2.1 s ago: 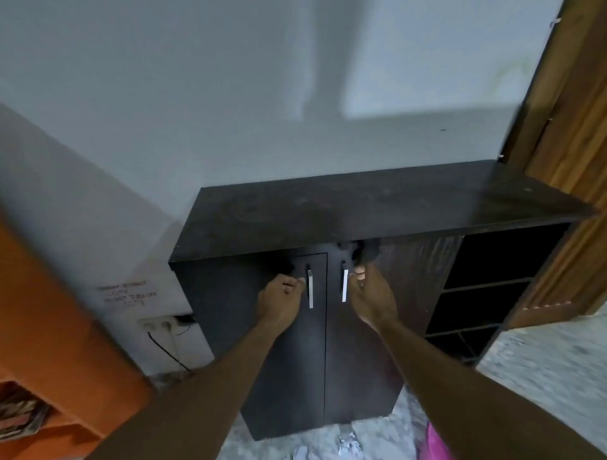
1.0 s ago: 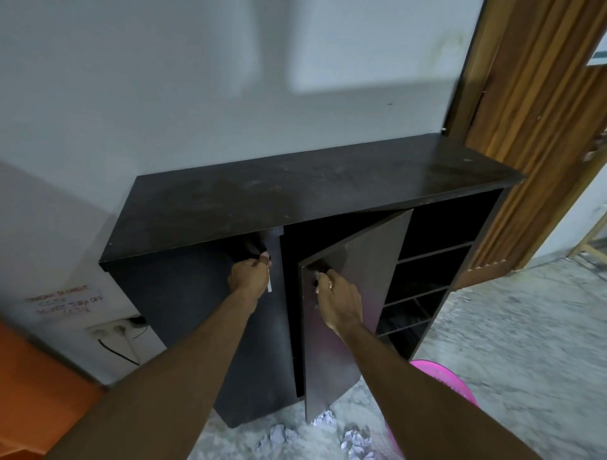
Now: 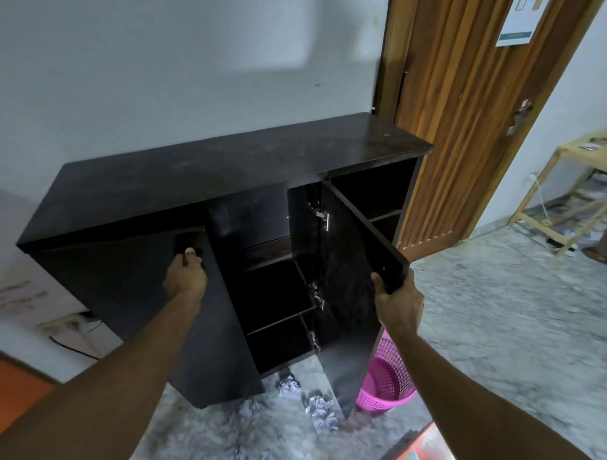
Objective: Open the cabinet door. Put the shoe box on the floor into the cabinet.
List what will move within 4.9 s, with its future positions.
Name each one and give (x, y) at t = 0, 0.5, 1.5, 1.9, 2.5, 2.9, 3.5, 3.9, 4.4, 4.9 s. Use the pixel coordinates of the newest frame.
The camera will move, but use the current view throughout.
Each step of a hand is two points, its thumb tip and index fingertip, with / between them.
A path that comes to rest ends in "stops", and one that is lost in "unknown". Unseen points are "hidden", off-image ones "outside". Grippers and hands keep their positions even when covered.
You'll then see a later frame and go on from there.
dark cabinet door: (356, 289) (360, 286) (359, 278) (340, 362) stops
dark cabinet door: (156, 308) (159, 347) outside (174, 429) stops
dark Onitsuka Tiger shoe box: hidden hidden hidden outside outside outside outside outside outside (267, 395)
left hand: (188, 248)/(203, 263) (156, 315)/(160, 313) outside (168, 454)/(172, 428) outside/(335, 459) outside outside outside (297, 442)/(297, 439) (244, 391)/(246, 394)
right hand: (373, 275)/(396, 271) (385, 271)/(408, 268) (304, 395)/(330, 373) (328, 424)/(348, 404) outside outside outside outside outside (303, 397)/(310, 392)

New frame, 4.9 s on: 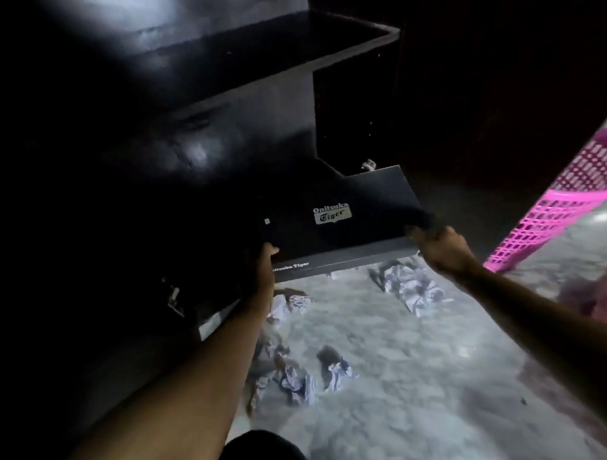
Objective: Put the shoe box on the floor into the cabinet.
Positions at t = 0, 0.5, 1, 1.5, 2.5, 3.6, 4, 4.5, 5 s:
dark Onitsuka Tiger shoe box: (337, 220) (237, 225) (236, 231) (254, 249) stops
plain tan cardboard shoe box: hidden hidden hidden hidden outside (322, 192) (229, 203) (219, 212) (246, 224)
left hand: (272, 245)/(279, 249) (204, 252)/(198, 261) (209, 258)/(176, 271) (384, 246)/(370, 237) outside (245, 222)/(252, 223) (178, 236)/(186, 241) (188, 254)/(164, 271) (415, 258)/(422, 254)
right hand: (407, 226)/(412, 224) (291, 216)/(304, 211) (294, 216)/(308, 216) (452, 256)/(448, 248) outside (383, 205)/(390, 187) (279, 188)/(294, 184) (292, 201)/(298, 200) (483, 290)/(481, 283)

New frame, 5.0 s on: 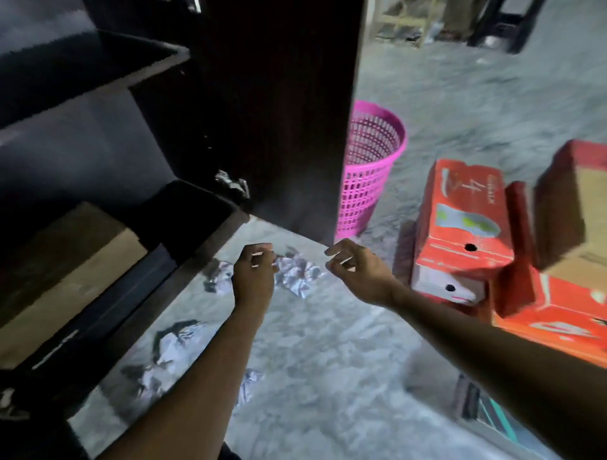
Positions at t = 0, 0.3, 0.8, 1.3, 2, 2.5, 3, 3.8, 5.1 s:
black Skechers Foamies shoe box: (503, 422) (503, 422) (598, 434) (489, 372) (135, 191) outside outside hidden (49, 252)
red GoWalk 4 shoe box: (467, 213) (467, 213) (467, 213) (467, 213) hidden hidden hidden (475, 214) (361, 307)
left hand: (271, 255)/(276, 249) (403, 295)/(410, 296) (509, 404)/(486, 381) (408, 346)/(397, 334) (51, 241)/(29, 243) outside outside (451, 240)/(427, 232) (330, 278)/(330, 274)
right hand: (328, 264)/(327, 258) (493, 330)/(490, 319) outside (551, 427)/(575, 442) (232, 195)/(237, 177) (70, 192)/(100, 179) (141, 206)/(157, 195) (494, 239)/(510, 231) (374, 275)/(376, 257)

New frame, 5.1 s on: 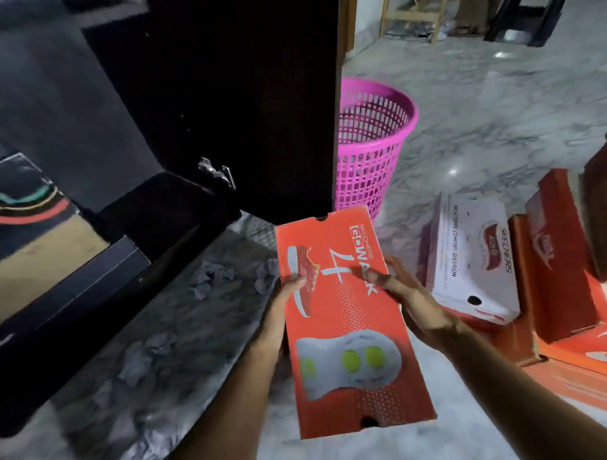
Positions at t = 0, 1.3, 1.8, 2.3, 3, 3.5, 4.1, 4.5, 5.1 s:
red GoWalk 4 shoe box: (349, 318) (134, 199) (127, 185) (145, 207) stops
white Skechers Arch Fit shoe box: (474, 256) (474, 256) (474, 256) (474, 256) (466, 251) (451, 276) (393, 311) (307, 317) (150, 187)
left hand: (310, 279)/(312, 276) (149, 223)/(164, 245) (164, 224)/(163, 227) (264, 248)/(271, 245) (448, 280)/(441, 269) (414, 287)/(406, 287) (339, 322)/(341, 300) (286, 298)/(289, 284) (112, 178)/(138, 190)
right hand: (364, 276)/(368, 255) (194, 188)/(215, 199) (181, 193)/(196, 196) (290, 251)/(288, 252) (463, 271)/(486, 266) (468, 289)/(482, 288) (436, 283)/(440, 272) (328, 279)/(333, 248) (227, 204)/(222, 208)

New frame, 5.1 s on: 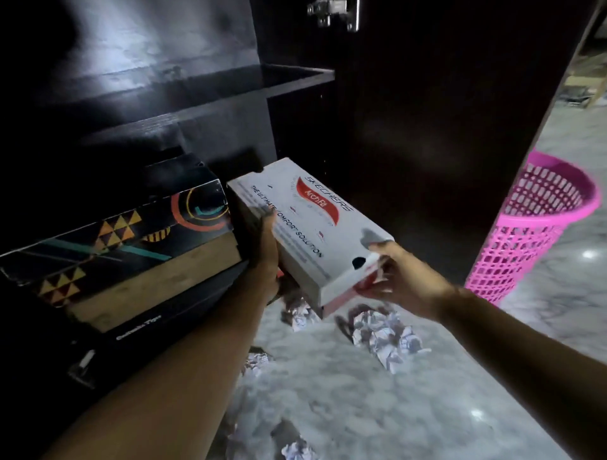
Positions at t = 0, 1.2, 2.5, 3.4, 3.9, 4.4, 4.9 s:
white Skechers Arch Fit shoe box: (308, 223) (264, 186) stops
tan and red Skechers Performance shoe box: hidden hidden outside outside (389, 126) outside (1, 39)
left hand: (275, 208)/(286, 221) (323, 231)/(313, 230) outside outside unknown
right hand: (366, 252)/(357, 253) (345, 226)/(340, 237) unknown

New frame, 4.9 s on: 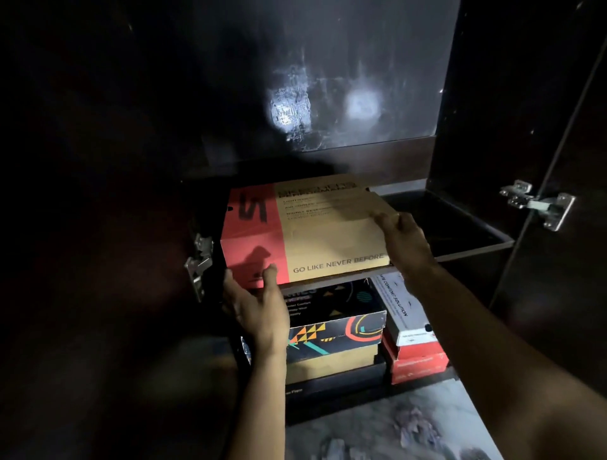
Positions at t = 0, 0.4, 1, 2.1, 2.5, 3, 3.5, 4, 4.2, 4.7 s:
tan and red Skechers Performance shoe box: (303, 228) (298, 227) (309, 250) stops
red Nike shoe box: hidden hidden hidden hidden hidden hidden outside (436, 93) (348, 122) (279, 156)
left hand: (269, 263)/(230, 267) (282, 279)/(246, 265) outside outside outside unknown
right hand: (375, 208)/(382, 217) (376, 215)/(381, 221) outside unknown

